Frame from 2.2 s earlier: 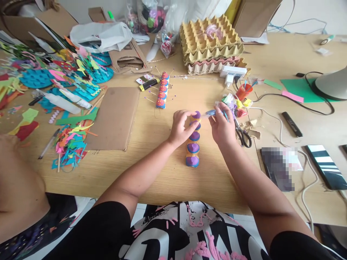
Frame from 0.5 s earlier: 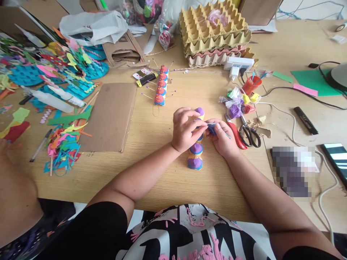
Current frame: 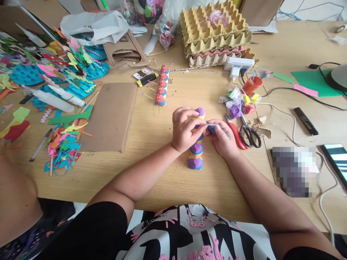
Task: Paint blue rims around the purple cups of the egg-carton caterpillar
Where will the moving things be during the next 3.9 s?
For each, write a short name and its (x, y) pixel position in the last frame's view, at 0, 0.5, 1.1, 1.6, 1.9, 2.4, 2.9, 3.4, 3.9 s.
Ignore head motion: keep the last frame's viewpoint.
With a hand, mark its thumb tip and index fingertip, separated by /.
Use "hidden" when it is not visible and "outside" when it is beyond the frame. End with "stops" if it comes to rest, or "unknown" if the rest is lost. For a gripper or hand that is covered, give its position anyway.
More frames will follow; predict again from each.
thin blue sculpting stick: (226, 134) (226, 133) (226, 133) (226, 133) (224, 132) (220, 133) (219, 134) (226, 134) (226, 136)
left hand: (205, 124)/(202, 123) (205, 124)/(203, 124) (205, 124)/(202, 124) (205, 124)/(203, 124) (201, 122)/(204, 122) (205, 123)/(203, 123) (204, 128)/(205, 127) (205, 128)/(207, 128) (206, 124)/(205, 126)
right hand: (216, 125)/(209, 124) (216, 125)/(209, 123) (216, 124)/(209, 123) (216, 125)/(209, 123) (210, 129)/(212, 121) (204, 131)/(209, 123) (209, 131)/(211, 129) (212, 126)/(215, 130) (214, 129)/(214, 133)

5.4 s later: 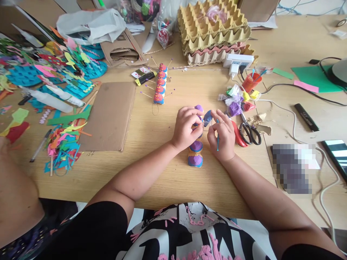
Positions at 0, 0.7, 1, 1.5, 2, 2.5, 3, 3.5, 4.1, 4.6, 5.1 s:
small clear bag of blue clay: (208, 118) (209, 125) (210, 125) (211, 128) (210, 125) (212, 127) stops
thin blue sculpting stick: (218, 136) (216, 131) (217, 132) (217, 135) (215, 133) (221, 135) (222, 135) (225, 132) stops
left hand: (203, 123)/(200, 127) (203, 120)/(199, 124) (202, 118)/(202, 122) (205, 123)/(204, 127) (203, 117)/(201, 121) (206, 123)/(201, 128) (205, 119)/(201, 124) (204, 119)/(201, 118) (208, 127)/(205, 121) (204, 121)/(201, 121) (204, 120)/(204, 119)
right hand: (210, 129)/(208, 132) (200, 132)/(207, 116) (202, 131)/(208, 115) (205, 130)/(206, 117) (203, 129)/(207, 115) (207, 127)/(207, 121) (208, 127)/(209, 120) (212, 123)/(212, 116) (214, 122)/(211, 118) (203, 127)/(207, 119) (206, 126)/(207, 121)

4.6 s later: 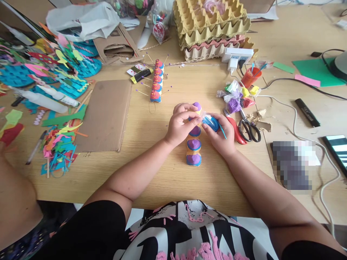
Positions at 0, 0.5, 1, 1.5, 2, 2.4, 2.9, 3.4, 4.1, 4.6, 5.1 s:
thin blue sculpting stick: (222, 129) (223, 130) (220, 132) (216, 135) (217, 135) (215, 136) (223, 129) (221, 131) (223, 128) stops
small piece of blue clay: hidden hidden hidden hidden hidden hidden (202, 116) (199, 104) (188, 103) (191, 107) (189, 108)
left hand: (202, 118)/(199, 119) (202, 118)/(203, 116) (205, 122)/(205, 117) (205, 123)/(203, 120) (206, 124)/(205, 121) (204, 122)/(203, 122) (198, 112)/(197, 114) (203, 118)/(199, 104) (193, 106)/(189, 103) (197, 109)/(191, 107) (192, 107)/(190, 110)
right hand: (201, 125)/(205, 117) (204, 124)/(205, 118) (203, 127)/(203, 113) (200, 129)/(199, 113) (200, 129)/(200, 112) (199, 130)/(199, 113) (209, 121)/(211, 109) (207, 123)/(209, 109) (210, 121)/(213, 108) stops

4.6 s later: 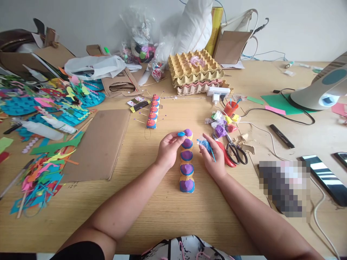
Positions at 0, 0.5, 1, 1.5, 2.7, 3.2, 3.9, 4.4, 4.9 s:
small piece of blue clay: (181, 134) (180, 135) (188, 134) (193, 140) (192, 141) (189, 133) (190, 136) stops
left hand: (186, 137)/(182, 134) (183, 135)/(181, 137) (195, 149)/(189, 132) (194, 149)/(195, 137) (193, 149)/(192, 138) (196, 149)/(190, 132) (194, 147)/(191, 134) stops
right hand: (199, 145)/(201, 134) (200, 145)/(201, 134) (198, 148)/(200, 135) (196, 150)/(196, 136) (196, 150)/(197, 139) (198, 149)/(199, 142) (198, 149)/(198, 149) (199, 148)/(197, 149) (197, 150)/(195, 149)

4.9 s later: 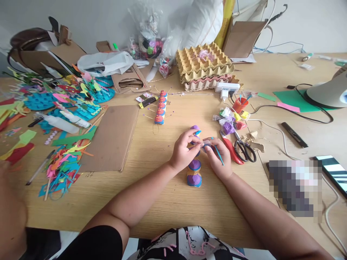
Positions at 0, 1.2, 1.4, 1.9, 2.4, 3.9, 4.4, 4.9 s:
small clear bag of blue clay: (208, 145) (207, 141) (206, 142) (214, 139) (210, 138) hidden hidden hidden
thin blue sculpting stick: (219, 155) (215, 152) (213, 153) (216, 146) (217, 147) (207, 139) (208, 141) (211, 140)
small piece of blue clay: (197, 133) (191, 129) (193, 129) (188, 127) (191, 130) (194, 133) (196, 135) (198, 132)
left hand: (203, 143)/(198, 131) (200, 139)/(191, 129) (202, 140)/(193, 129) (183, 130)/(188, 127) (175, 128)/(189, 129) (185, 129)/(195, 134) (194, 135)/(196, 135) (193, 132)/(193, 132)
right hand: (205, 146)/(204, 145) (204, 145)/(207, 136) (204, 146)/(205, 137) (213, 141)/(211, 132) (211, 140)/(209, 135) (193, 138)/(194, 129) (195, 138)/(193, 134) (199, 134)/(198, 136)

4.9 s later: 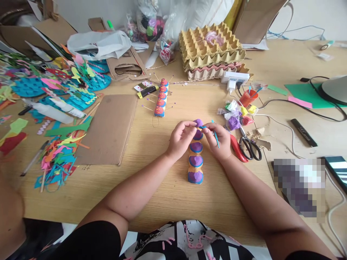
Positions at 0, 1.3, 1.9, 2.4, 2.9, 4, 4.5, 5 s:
thin blue sculpting stick: (216, 136) (215, 139) (213, 142) (210, 144) (212, 141) (211, 139) stops
small piece of blue clay: (202, 127) (201, 130) (200, 131) stops
left hand: (196, 127)/(197, 126) (199, 130)/(202, 130) (196, 130)/(196, 133) stops
right hand: (203, 129)/(201, 131) (202, 131)/(201, 133) (199, 134)/(198, 133) (199, 135)/(197, 137) (201, 133)/(199, 137) (197, 134)/(196, 131) (201, 131)/(199, 134) (197, 133)/(197, 133)

